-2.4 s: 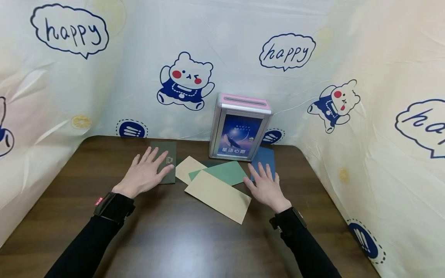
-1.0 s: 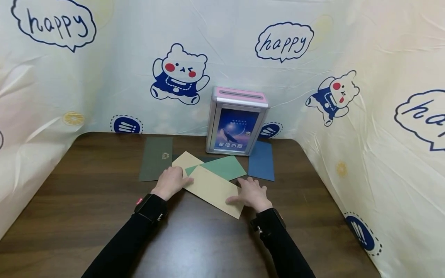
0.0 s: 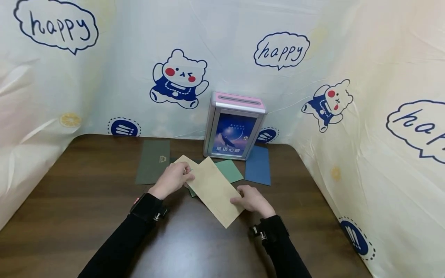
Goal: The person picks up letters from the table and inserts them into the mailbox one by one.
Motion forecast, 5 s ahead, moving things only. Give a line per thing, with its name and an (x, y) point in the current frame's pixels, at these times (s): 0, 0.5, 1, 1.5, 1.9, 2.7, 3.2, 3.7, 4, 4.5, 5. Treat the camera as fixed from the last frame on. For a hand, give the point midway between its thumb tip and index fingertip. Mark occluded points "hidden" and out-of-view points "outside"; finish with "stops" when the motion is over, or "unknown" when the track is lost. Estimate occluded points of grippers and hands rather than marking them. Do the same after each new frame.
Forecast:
tan paper envelope: (217, 192) (221, 180) (228, 154) (245, 134) (248, 123) (251, 98) (249, 92) (252, 88) (252, 83) (245, 92) (240, 97)
left hand: (188, 177) (199, 163) (208, 147) (225, 149) (229, 141) (237, 95) (241, 81) (243, 73) (244, 67) (236, 80) (229, 88)
right hand: (234, 201) (235, 190) (240, 164) (256, 127) (258, 113) (255, 100) (254, 94) (255, 92) (253, 93) (250, 92) (248, 93)

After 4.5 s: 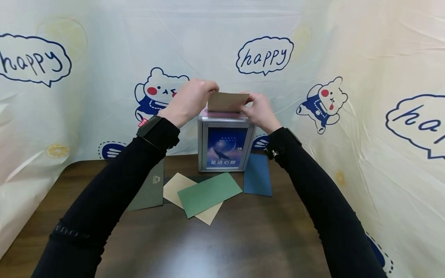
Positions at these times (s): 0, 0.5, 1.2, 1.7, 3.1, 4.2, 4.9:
dark green envelope with gold emblem: (150, 190) (150, 190) (150, 190) (150, 190) (135, 181) (135, 185) (130, 184)
left hand: (215, 91) (212, 99) (210, 111) (188, 113) (138, 172) (134, 176) (134, 174)
right hand: (234, 101) (232, 103) (231, 105) (200, 120) (149, 180) (150, 187) (146, 179)

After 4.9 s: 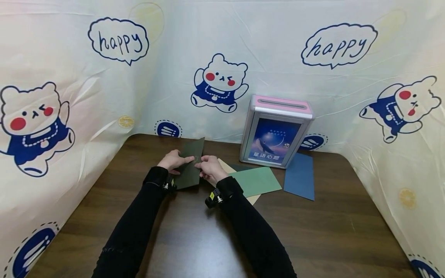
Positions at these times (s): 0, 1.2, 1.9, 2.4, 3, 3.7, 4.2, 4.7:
dark green envelope with gold emblem: (189, 164) (242, 125) (288, 74) (302, 68) (297, 79) (290, 91) hidden hidden
left hand: (184, 155) (227, 116) (265, 77) (284, 39) (279, 56) (270, 79) (261, 92) (239, 115)
right hand: (195, 162) (251, 138) (290, 93) (301, 83) (297, 94) (305, 82) (299, 96) (292, 120)

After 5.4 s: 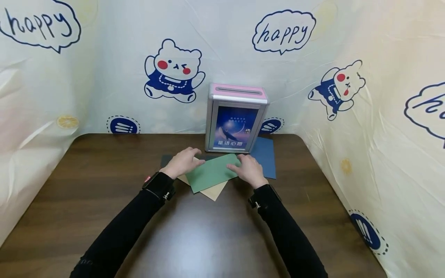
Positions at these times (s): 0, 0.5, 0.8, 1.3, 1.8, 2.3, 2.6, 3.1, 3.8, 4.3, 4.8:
light green envelope: (213, 172) (215, 174) (214, 175) (214, 168) (218, 160) (222, 146) (223, 136) (229, 121) (240, 105) (245, 94) (249, 88)
left hand: (200, 159) (194, 174) (194, 175) (195, 173) (199, 172) (202, 159) (204, 146) (210, 117) (223, 90) (225, 90) (226, 88)
right hand: (231, 161) (234, 172) (234, 171) (232, 156) (227, 146) (233, 141) (237, 131) (243, 125) (253, 119) (259, 96) (262, 87)

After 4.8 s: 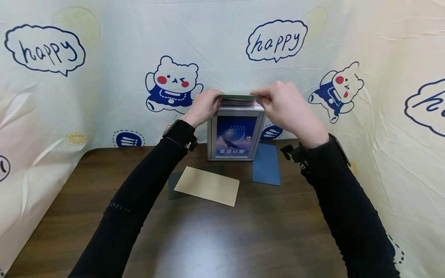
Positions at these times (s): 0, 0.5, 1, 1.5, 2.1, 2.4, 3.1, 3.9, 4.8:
light green envelope: (238, 97) (239, 90) (237, 88) (233, 94) hidden hidden hidden hidden hidden
tan paper envelope: (207, 185) (207, 185) (207, 185) (207, 185) (207, 185) (207, 185) (207, 185) (198, 186) (199, 185)
left hand: (222, 97) (222, 96) (223, 81) (226, 90) (216, 105) (196, 124) (192, 167) (183, 181) (185, 185)
right hand: (253, 95) (255, 82) (249, 82) (241, 88) (244, 92) (236, 113) (218, 165) (218, 181) (216, 188)

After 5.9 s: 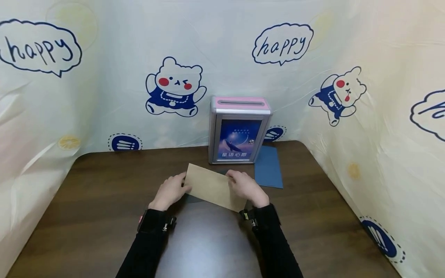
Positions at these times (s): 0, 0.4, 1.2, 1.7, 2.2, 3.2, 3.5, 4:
tan paper envelope: (215, 188) (212, 175) (236, 170) (245, 149) (255, 98) (249, 83) (244, 92) (245, 101)
left hand: (186, 182) (187, 173) (222, 196) (232, 184) (234, 105) (247, 63) (239, 81) (236, 96)
right hand: (225, 181) (227, 175) (245, 156) (249, 134) (256, 92) (252, 87) (256, 82) (253, 92)

